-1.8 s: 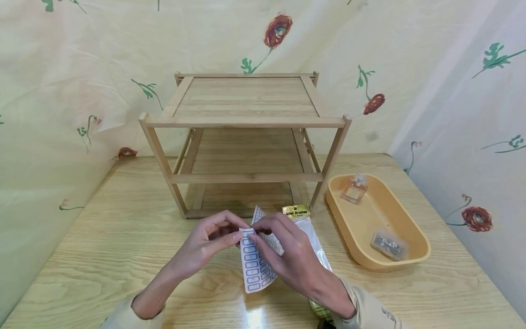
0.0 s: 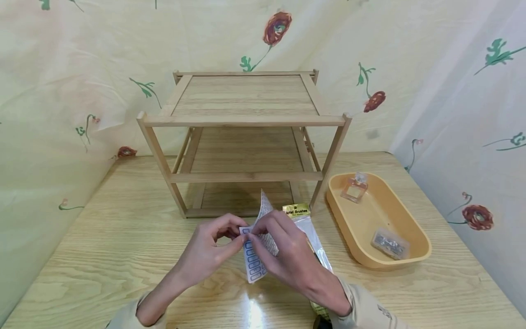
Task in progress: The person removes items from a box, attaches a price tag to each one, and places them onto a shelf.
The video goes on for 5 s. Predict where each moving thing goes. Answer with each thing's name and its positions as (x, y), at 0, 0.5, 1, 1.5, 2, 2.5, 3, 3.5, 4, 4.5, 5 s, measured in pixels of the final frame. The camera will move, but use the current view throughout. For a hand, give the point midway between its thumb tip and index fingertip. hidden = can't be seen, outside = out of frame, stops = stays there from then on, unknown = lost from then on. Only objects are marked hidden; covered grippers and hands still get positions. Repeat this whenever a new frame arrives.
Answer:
white sheet of blue-bordered price labels: (261, 241) (263, 243) (263, 240) (250, 240) (242, 248) (239, 253) stops
small blue-bordered price sticker: (246, 231) (246, 233) (242, 237) (261, 226) (274, 222) (277, 222) (278, 222) (275, 221) (268, 224) (268, 224) (272, 226)
left hand: (257, 236) (257, 237) (257, 238) (235, 226) (215, 226) (213, 234) (210, 232) (221, 214) (257, 221) (271, 225) (276, 227)
right hand: (259, 235) (257, 239) (257, 238) (275, 227) (288, 222) (291, 222) (293, 222) (290, 222) (283, 224) (284, 225) (288, 227)

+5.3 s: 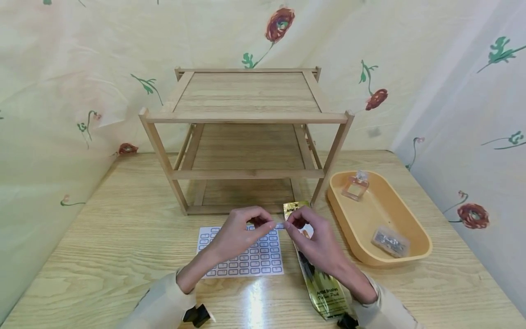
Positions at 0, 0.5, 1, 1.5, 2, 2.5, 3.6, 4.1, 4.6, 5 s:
small blue-bordered price sticker: (279, 226) (289, 232) (298, 236) (305, 241) (308, 247) (310, 253) (313, 260) stops
left hand: (283, 227) (294, 233) (302, 239) (309, 242) (312, 248) (313, 253) (316, 262) stops
right hand: (295, 226) (305, 232) (313, 236) (320, 242) (323, 247) (324, 253) (326, 260) stops

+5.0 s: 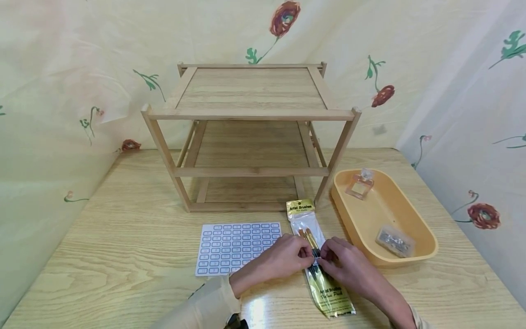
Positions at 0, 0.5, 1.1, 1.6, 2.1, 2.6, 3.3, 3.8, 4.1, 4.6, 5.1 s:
pack of artist brushes: (316, 256) (316, 256) (316, 256) (316, 256) (316, 256) (316, 256) (317, 257) (318, 257) (319, 256) (321, 249) (321, 244)
left hand: (320, 263) (320, 266) (319, 266) (315, 258) (302, 247) (304, 246) (301, 246) (307, 244) (309, 241) (315, 232) (322, 237)
right hand: (328, 260) (330, 261) (332, 261) (335, 253) (338, 250) (336, 253) (339, 254) (340, 254) (341, 254) (345, 250) (343, 248)

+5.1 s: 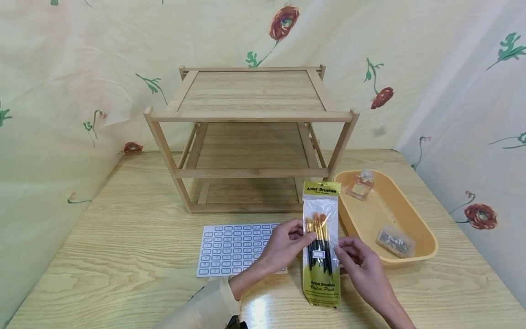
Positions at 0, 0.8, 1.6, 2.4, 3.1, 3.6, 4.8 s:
small blue-bordered price sticker: (319, 254) (318, 249) (324, 241) (325, 233) (327, 224) (327, 216) (324, 198)
pack of artist brushes: (321, 244) (322, 238) (330, 230) (333, 221) (334, 211) (334, 201) (333, 179)
left hand: (322, 237) (325, 228) (320, 229) (281, 211) (256, 203) (236, 198) (189, 185)
right hand: (343, 248) (332, 255) (339, 248) (341, 240) (342, 230) (342, 222) (339, 204)

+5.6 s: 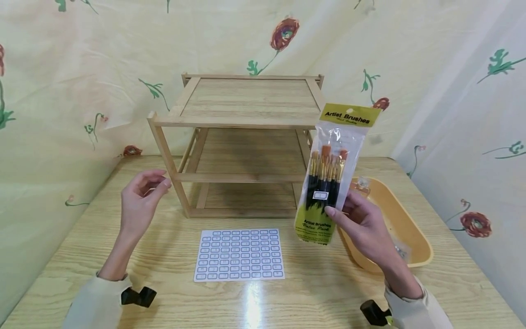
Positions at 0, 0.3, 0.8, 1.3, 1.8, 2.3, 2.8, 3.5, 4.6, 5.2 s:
small blue-bordered price sticker: (321, 195) (319, 191) (317, 187) (314, 180) (309, 171) (306, 158) (301, 147) (300, 129) (290, 103) (283, 87)
pack of artist brushes: (330, 175) (329, 171) (327, 166) (325, 159) (318, 149) (315, 135) (312, 120) (310, 98) (300, 73) (292, 57)
left hand: (175, 178) (177, 176) (182, 172) stops
right hand: (336, 202) (334, 198) (333, 194) (329, 188) (324, 179) (321, 166) (317, 155) (316, 137) (307, 112) (300, 98)

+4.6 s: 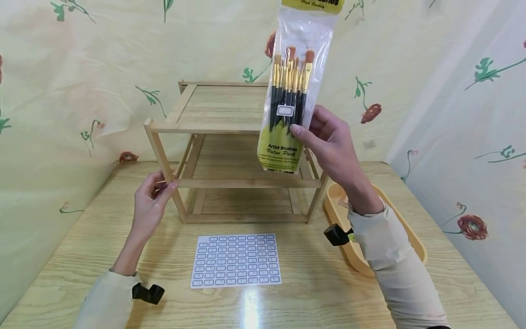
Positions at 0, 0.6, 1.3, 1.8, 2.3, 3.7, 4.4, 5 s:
small blue-bordered price sticker: (285, 111) (278, 95) (272, 83) (270, 78) (267, 74) (254, 77) (251, 85) (252, 91)
pack of artist brushes: (294, 81) (286, 66) (279, 55) (276, 51) (272, 49) (259, 65) (254, 76) (254, 86)
right hand: (301, 119) (295, 105) (290, 94) (286, 90) (284, 85) (271, 90) (271, 93) (270, 97)

